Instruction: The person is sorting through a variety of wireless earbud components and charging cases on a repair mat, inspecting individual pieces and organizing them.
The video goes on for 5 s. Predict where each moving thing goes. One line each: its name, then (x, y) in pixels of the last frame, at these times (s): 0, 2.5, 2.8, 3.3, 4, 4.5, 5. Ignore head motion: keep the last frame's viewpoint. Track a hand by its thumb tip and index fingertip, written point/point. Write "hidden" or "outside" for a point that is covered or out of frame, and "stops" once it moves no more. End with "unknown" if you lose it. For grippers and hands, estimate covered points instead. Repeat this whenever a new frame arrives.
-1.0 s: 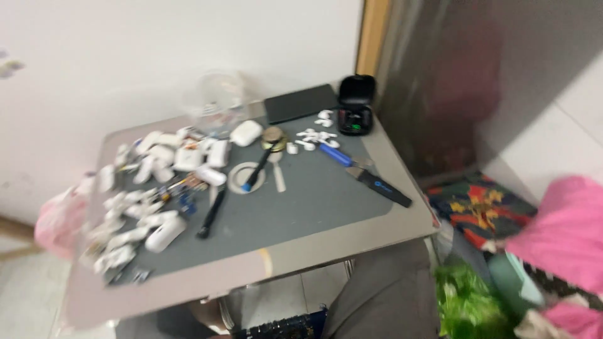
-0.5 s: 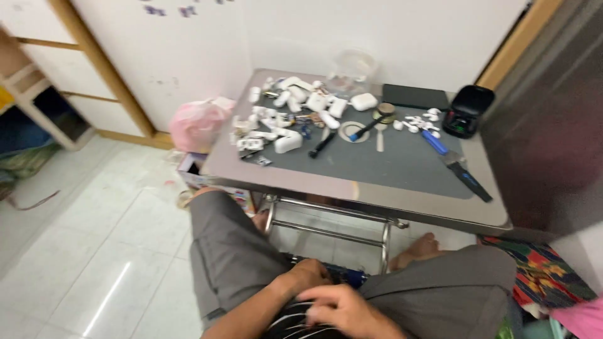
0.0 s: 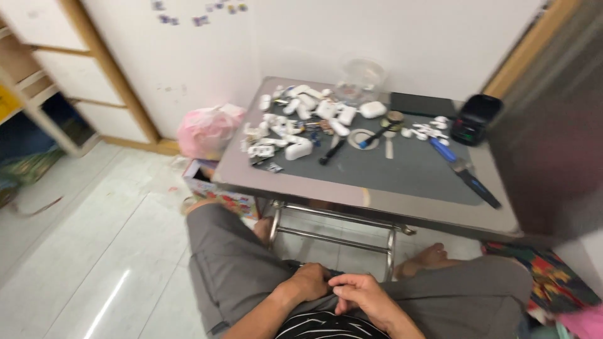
white oval case lid with blue writing: (339, 127) (339, 127) (339, 127) (339, 127) (339, 127) (339, 127) (350, 119)
left hand: (333, 286)/(331, 289) (333, 158)/(337, 154) (293, 148)/(289, 139) (307, 145)/(303, 130) (317, 120)/(317, 112) (349, 113)/(345, 113) (356, 109)/(360, 96)
right hand: (336, 290)/(328, 285) (415, 250)/(400, 248) (416, 234)/(402, 232) (375, 178)/(369, 179) (371, 176)/(364, 175) (370, 168)/(364, 170) (369, 171)/(362, 172)

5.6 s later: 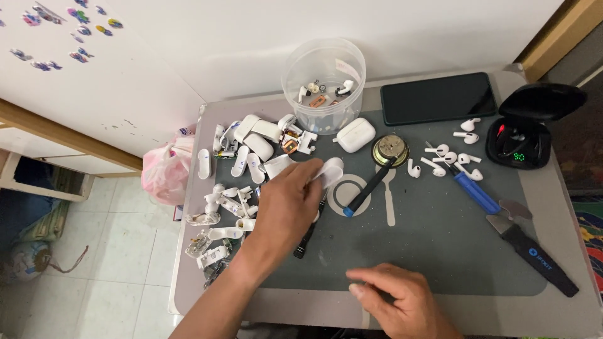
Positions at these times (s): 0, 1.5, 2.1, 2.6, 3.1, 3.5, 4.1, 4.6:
white oval case lid with blue writing: (329, 173) hidden (367, 269) stops
white two-cup lid liner: hidden hidden (288, 164) (301, 160) (299, 174) (324, 205) (364, 232) (366, 234)
left hand: (319, 178)/(324, 166) (382, 270)/(381, 253) (272, 162)/(269, 167) (298, 167)/(297, 161) (294, 174)/(299, 149) (317, 214)/(340, 195) (346, 269)/(346, 245) (358, 249)/(356, 236)

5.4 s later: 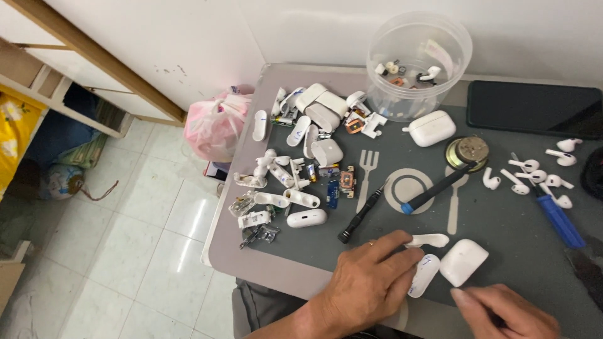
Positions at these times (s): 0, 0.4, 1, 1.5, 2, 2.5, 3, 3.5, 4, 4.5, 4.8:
blue circuit board: (333, 193) (333, 193) (333, 193) (333, 193) (333, 193) (333, 193) (333, 193) (333, 193) (322, 187) (330, 190) hidden
small square white case shell: (327, 153) (327, 153) (328, 148) (338, 141) stops
left hand: (411, 263)/(420, 253) (308, 225)/(313, 222) (327, 181)/(330, 159) (321, 171)/(334, 147) (322, 174)/(332, 156) (340, 174)/(345, 158) (485, 237)/(478, 227) (307, 191)/(306, 182) (319, 194)/(310, 200) (348, 189)/(343, 174) (351, 188)/(350, 174)
right hand: (458, 288)/(463, 298) (472, 286)/(466, 304) (491, 273)/(477, 266) (485, 275)/(474, 269) (491, 286)/(479, 277) (521, 296)/(502, 284) (528, 297)/(511, 286) (522, 294)/(504, 282) (513, 290)/(502, 279) (524, 299)/(505, 288) (523, 301)/(504, 288)

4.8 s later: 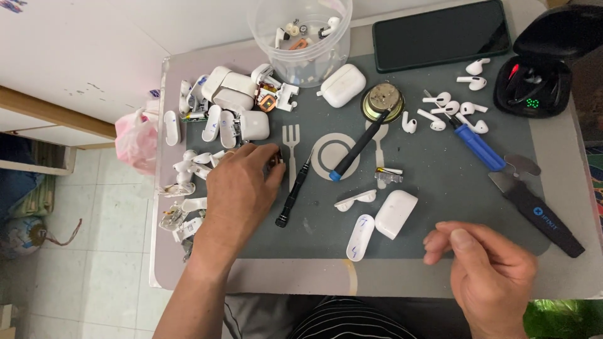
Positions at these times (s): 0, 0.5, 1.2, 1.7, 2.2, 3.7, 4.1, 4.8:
left hand: (279, 168)/(276, 152) (274, 175)/(278, 152) (274, 177)/(275, 147) (269, 165)/(257, 140) (157, 156)/(152, 139) (204, 135)/(196, 151) (215, 216)/(207, 187) (231, 235)/(227, 229)
right hand: (456, 233)/(440, 226) (454, 233)/(438, 226) (451, 230)/(439, 222) (449, 231)/(434, 224) (458, 227)/(447, 211) (449, 222)/(439, 216) (455, 218)/(444, 210) (453, 208)/(445, 205)

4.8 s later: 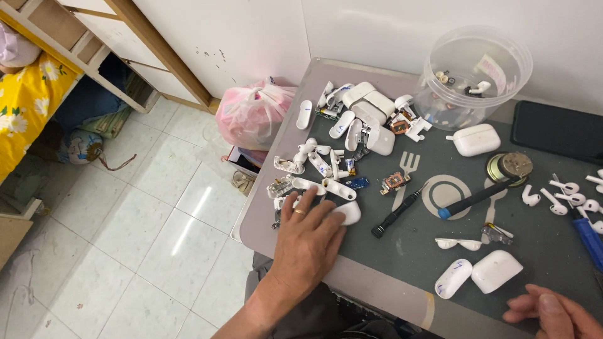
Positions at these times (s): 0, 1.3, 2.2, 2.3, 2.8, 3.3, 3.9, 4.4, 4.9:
white plastic inner case frame: (335, 164) (364, 163) (345, 170) (343, 167) (344, 168) (334, 162) (322, 128) (343, 134) (343, 134)
left hand: (342, 224)/(341, 218) (357, 184)/(360, 176) (339, 178)/(342, 168) (335, 174)/(339, 167) (337, 175)/(342, 168) (337, 170)/(341, 172) (329, 141)/(325, 150) (303, 134)/(308, 130) (318, 161)/(327, 153)
right hand: (540, 292)/(527, 286) (540, 298)/(522, 288) (528, 294)/(518, 288) (530, 293)/(518, 287) (531, 295)/(519, 287) (532, 294)/(518, 290) (530, 293)/(522, 285) (527, 299)/(516, 292) (526, 299)/(518, 291)

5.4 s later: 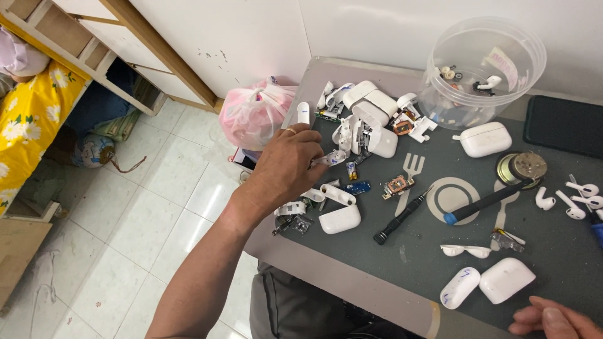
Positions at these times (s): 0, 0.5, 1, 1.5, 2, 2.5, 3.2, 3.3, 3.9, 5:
white earbud cradle with flex cable: (292, 171) (292, 171) (286, 172) (291, 174) (293, 166) (339, 198) (310, 217) (299, 234) (311, 237) (451, 264)
white earbud: (311, 150) (311, 150) (304, 147) (310, 151) (314, 141) (380, 179) (368, 175) (344, 169) hidden hidden
left hand: (326, 162)/(321, 161) (297, 155)/(294, 144) (280, 177)/(284, 166) (284, 177)/(288, 163) (286, 172)/(287, 160) (326, 201)/(329, 188) (301, 222)/(303, 215) (293, 230)/(292, 221) (310, 236)/(310, 224) (439, 293)/(435, 263)
right hand: (542, 308)/(534, 297) (541, 308)/(534, 296) (539, 306)/(531, 297) (538, 308)/(531, 293) (538, 309)/(531, 293) (506, 294)/(504, 274) (371, 185)/(374, 200) (347, 178)/(355, 183) (321, 255)/(320, 222) (566, 310)/(566, 294)

